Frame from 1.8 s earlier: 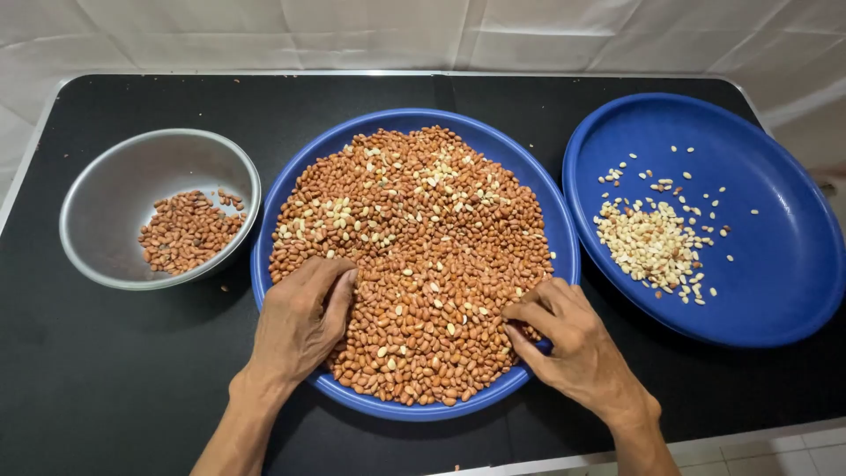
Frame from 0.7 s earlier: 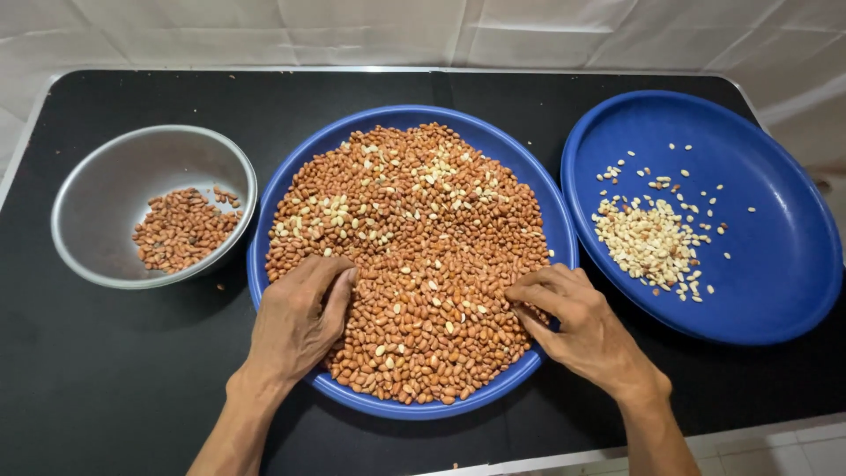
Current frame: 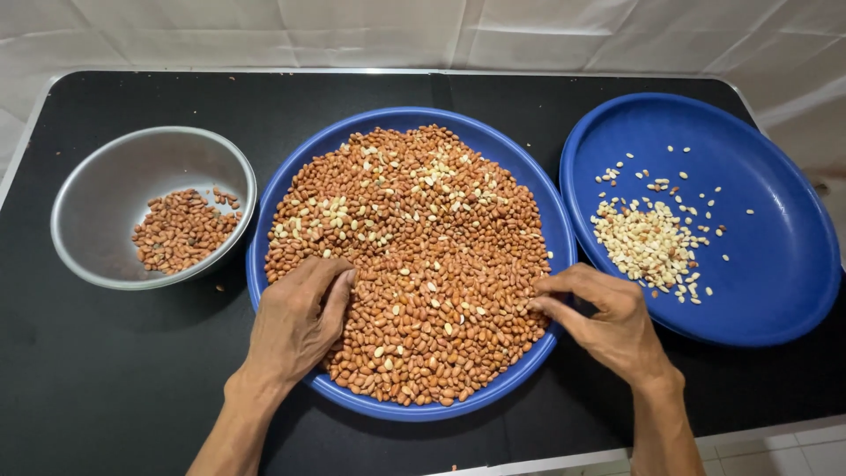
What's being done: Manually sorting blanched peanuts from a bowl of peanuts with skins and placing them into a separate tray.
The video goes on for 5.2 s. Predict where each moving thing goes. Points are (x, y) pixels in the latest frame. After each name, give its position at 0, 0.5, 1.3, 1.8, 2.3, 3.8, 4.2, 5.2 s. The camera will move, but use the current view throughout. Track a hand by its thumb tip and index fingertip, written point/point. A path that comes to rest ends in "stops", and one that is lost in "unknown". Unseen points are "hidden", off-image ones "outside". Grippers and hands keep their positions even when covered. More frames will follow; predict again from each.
right hand: (533, 300)/(530, 289) (519, 308)/(517, 306) (514, 359)/(512, 349) (543, 336)/(541, 330) (535, 317)/(526, 299) (468, 307)/(455, 301) (545, 283)/(536, 265) (473, 328)/(466, 312)

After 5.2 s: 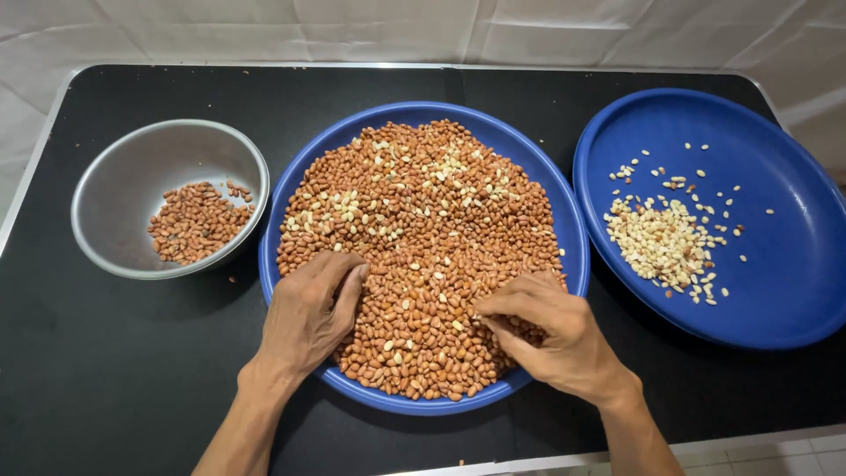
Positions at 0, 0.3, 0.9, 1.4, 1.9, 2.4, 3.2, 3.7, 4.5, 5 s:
left hand: (361, 272)/(363, 267) (361, 271)/(363, 267) (363, 271)/(365, 266) (360, 271)/(362, 268) (362, 271)/(364, 268) (360, 271)/(364, 266) (360, 272)/(362, 265) (424, 346)/(422, 339) (363, 310)/(360, 299) (392, 329)/(394, 322)
right hand: (483, 325)/(476, 309) (510, 327)/(502, 315) (578, 284)/(571, 269) (464, 322)/(461, 321) (477, 331)/(472, 324) (443, 356)/(431, 361) (562, 270)/(559, 264) (479, 300)/(477, 289) stops

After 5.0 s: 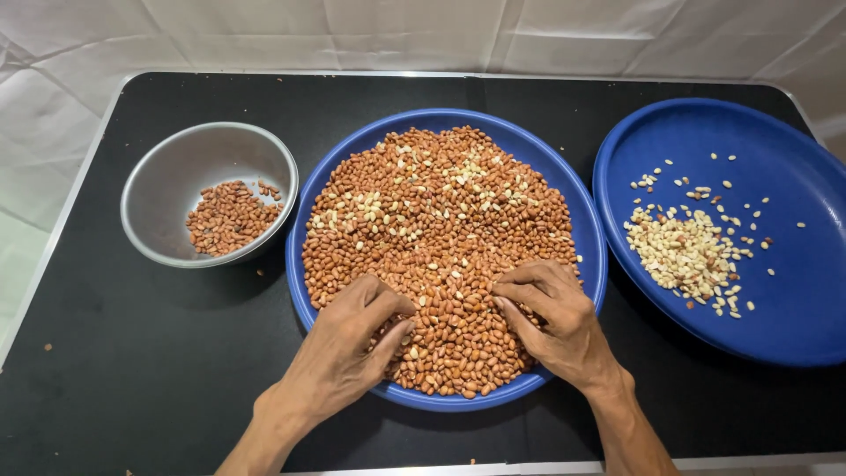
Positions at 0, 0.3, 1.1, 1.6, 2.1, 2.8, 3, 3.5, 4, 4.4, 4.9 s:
left hand: (408, 324)/(410, 317) (412, 321)/(414, 317) (245, 215)/(243, 211) (379, 321)/(383, 318) (430, 358)/(428, 356) (433, 358)/(437, 363) (433, 354)/(437, 361) (242, 205)/(236, 182) (293, 236)/(291, 227) (325, 255)/(326, 243) (353, 272)/(352, 261)
right hand: (496, 300)/(492, 290) (495, 301)/(492, 291) (495, 301)/(491, 292) (484, 308)/(483, 295) (477, 307)/(474, 296) (480, 306)/(475, 296) (480, 305)/(477, 295) (430, 349)/(430, 338) (406, 343)/(402, 344) (414, 343)/(414, 337) (455, 302)/(446, 289)

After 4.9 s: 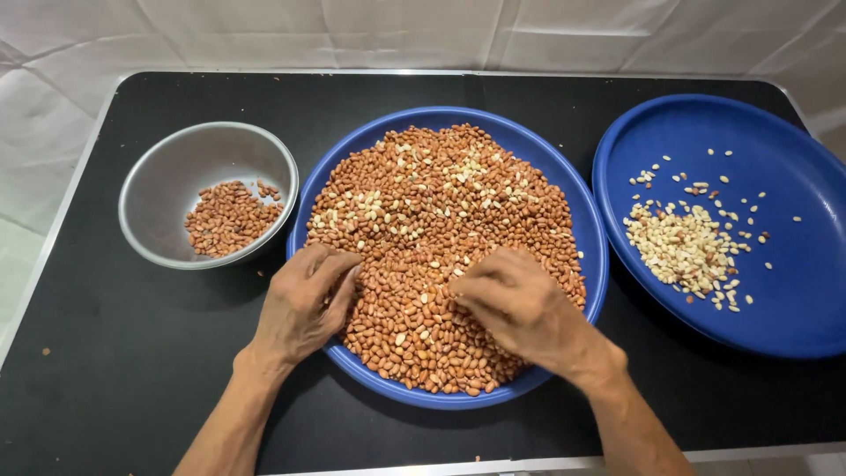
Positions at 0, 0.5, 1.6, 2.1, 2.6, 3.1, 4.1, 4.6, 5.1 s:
left hand: (356, 271)/(356, 261) (358, 271)/(358, 262) (370, 281)/(374, 269) (364, 278)/(368, 274) (386, 323)/(388, 318) (417, 330)/(413, 323) (350, 269)/(350, 259) (382, 290)/(388, 282) (392, 302)/(396, 294)
right hand: (460, 300)/(451, 287) (421, 347)/(426, 340) (505, 312)/(489, 300) (397, 343)/(410, 342) (700, 257)/(701, 252) (557, 275)/(553, 267) (423, 302)/(421, 298) (418, 303)/(417, 294) (542, 273)/(537, 260)

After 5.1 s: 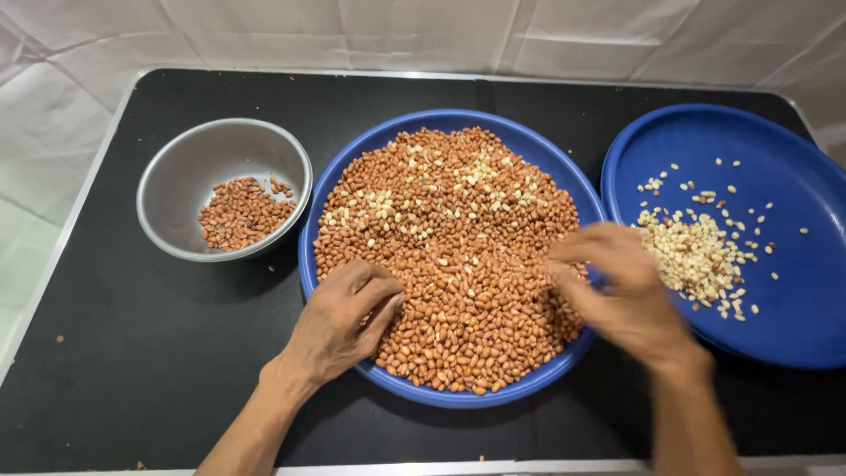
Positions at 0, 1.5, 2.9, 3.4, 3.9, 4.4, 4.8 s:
pale blanched peanut: hidden hidden hidden hidden (519, 310) (515, 309) (605, 275)
left hand: (401, 299)/(405, 291) (399, 297)/(399, 290) (423, 277)/(410, 249) (450, 292)/(456, 254) (432, 263)/(429, 253) (401, 267)/(405, 260) (400, 267)/(402, 262)
right hand: (549, 274)/(544, 261) (452, 341)/(450, 332) (495, 245)/(476, 244) (467, 279)/(452, 256) (539, 285)/(523, 278) (521, 318)/(509, 305) (610, 280)/(604, 273)

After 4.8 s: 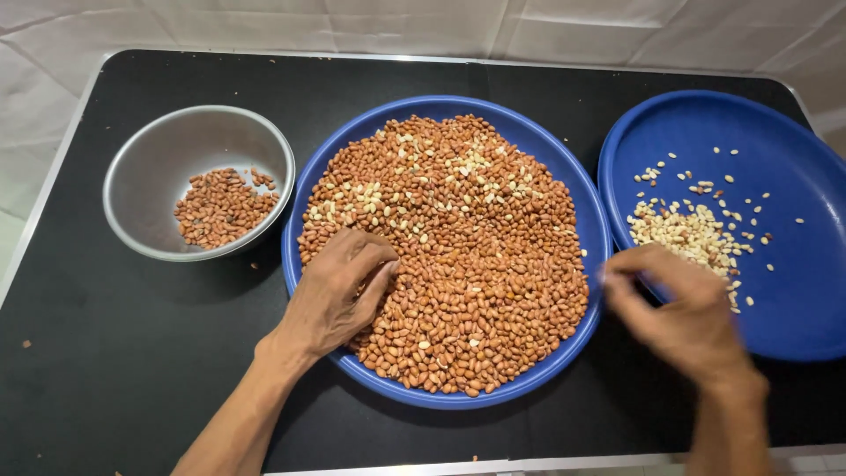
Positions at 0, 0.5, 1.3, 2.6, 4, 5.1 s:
left hand: (392, 267)/(394, 261) (397, 269)/(397, 265) (398, 272)/(398, 267) (486, 315)/(477, 314) (460, 317)/(450, 315) (449, 293)/(446, 290)
right hand: (611, 280)/(606, 272) (517, 333)/(508, 319) (470, 344)/(464, 339) (567, 301)/(564, 286) (530, 307)/(528, 297) (530, 306)/(527, 296)

